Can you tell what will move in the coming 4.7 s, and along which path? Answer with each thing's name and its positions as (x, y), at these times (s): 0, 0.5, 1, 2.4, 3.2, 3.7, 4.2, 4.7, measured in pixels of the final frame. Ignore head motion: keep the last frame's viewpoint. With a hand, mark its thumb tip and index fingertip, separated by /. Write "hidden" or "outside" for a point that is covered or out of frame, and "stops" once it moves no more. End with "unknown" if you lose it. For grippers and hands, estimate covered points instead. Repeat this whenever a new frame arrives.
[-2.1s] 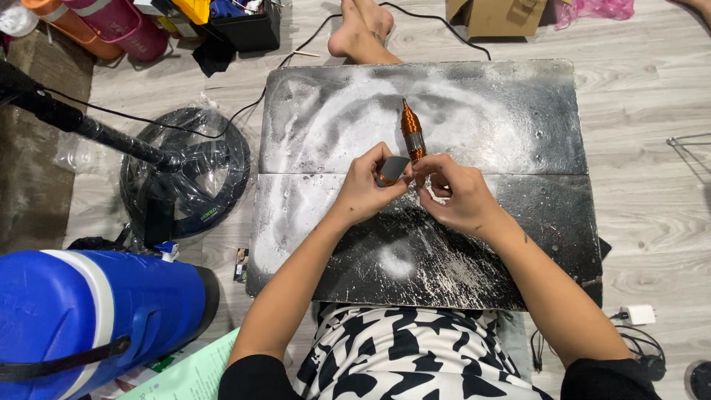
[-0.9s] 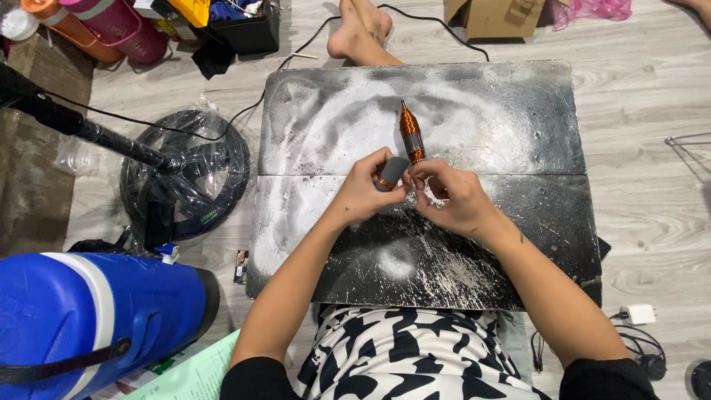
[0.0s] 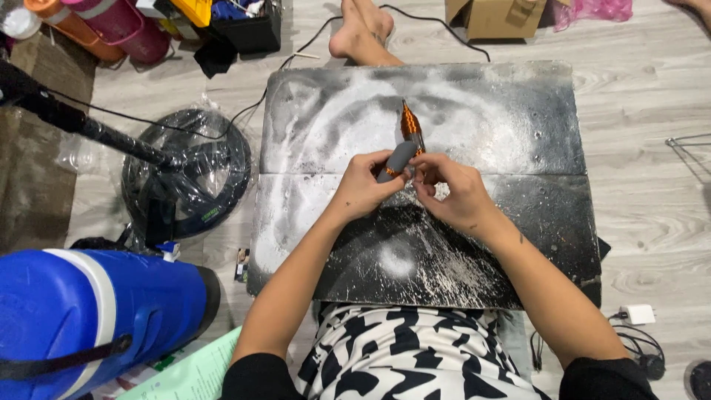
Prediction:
gray plastic tube wound with copper wire: (392, 170) (390, 167) (385, 162) hidden (411, 168) (412, 172) (397, 170) (388, 172)
left hand: (406, 179)/(408, 165) (403, 174)/(405, 161) (395, 174)/(400, 153) (394, 181)/(404, 163) (412, 173)/(428, 157) (419, 178)/(429, 162) (414, 170)/(416, 161) (406, 167)/(407, 166)
right hand: (419, 182)/(411, 158) (421, 190)/(419, 167) (426, 179)/(417, 170) (427, 177)/(422, 176) (440, 163)/(437, 158) (439, 164)/(437, 161) (436, 173)/(433, 161) (447, 169)/(436, 164)

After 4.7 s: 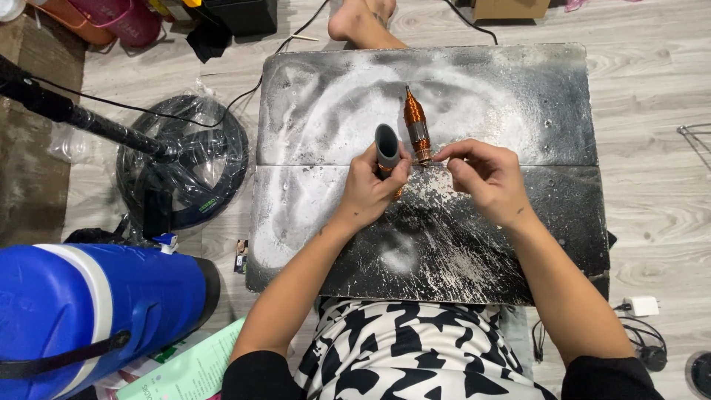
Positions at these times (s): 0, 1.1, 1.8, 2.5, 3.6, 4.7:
right hand: (451, 164)/(440, 159) (455, 172)/(438, 185) (439, 164)/(439, 153) (459, 169)/(448, 180) (456, 161)/(437, 155) (457, 168)/(439, 164)

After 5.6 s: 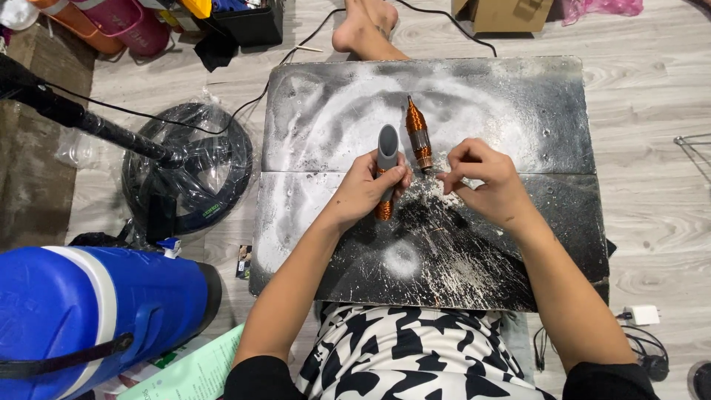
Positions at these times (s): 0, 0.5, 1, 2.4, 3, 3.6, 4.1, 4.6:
gray plastic tube wound with copper wire: (386, 174) (377, 166) (362, 156) (389, 149) (389, 163) (394, 164) (394, 164) (404, 179)
left hand: (405, 167)/(405, 169) (397, 159)/(397, 160) (381, 150)/(383, 150) (413, 152)/(410, 154) (410, 157)/(411, 161) (412, 161)/(412, 164) (415, 161)/(413, 166) (431, 183)/(421, 163)
right hand: (440, 178)/(445, 191) (459, 183)/(502, 204) (573, 232)/(529, 250) outside (421, 171)/(424, 147) (428, 169)/(427, 169) (433, 167)/(439, 170) (424, 171)/(428, 172)

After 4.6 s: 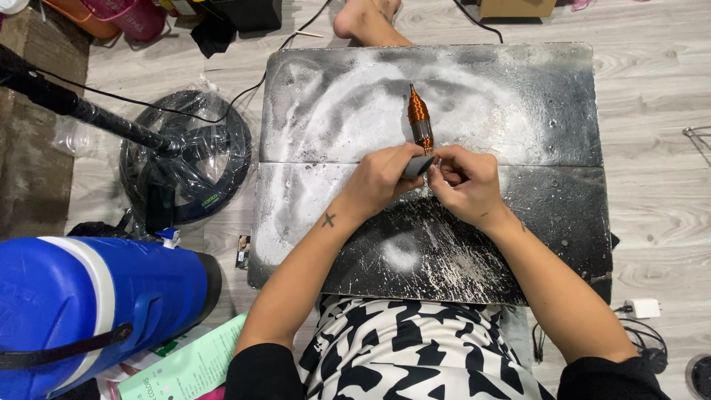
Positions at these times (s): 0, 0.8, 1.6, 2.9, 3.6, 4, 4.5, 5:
gray plastic tube wound with copper wire: (404, 170) (386, 158) (397, 155) (400, 160) (406, 144) (401, 194) (418, 202) (402, 130)
left hand: (432, 174)/(423, 154) (413, 156)/(411, 158) (419, 163)/(417, 164) (409, 157)/(422, 146) (410, 141)/(418, 124) (411, 190)/(423, 185) (416, 198)/(429, 183) (419, 131)/(423, 123)
right hand: (425, 162)/(429, 163) (433, 155)/(436, 152) (425, 169)/(429, 141) (443, 160)/(433, 155) (438, 173)/(424, 171) (452, 201)/(438, 200) (454, 176)/(440, 187) (444, 145)/(430, 153)

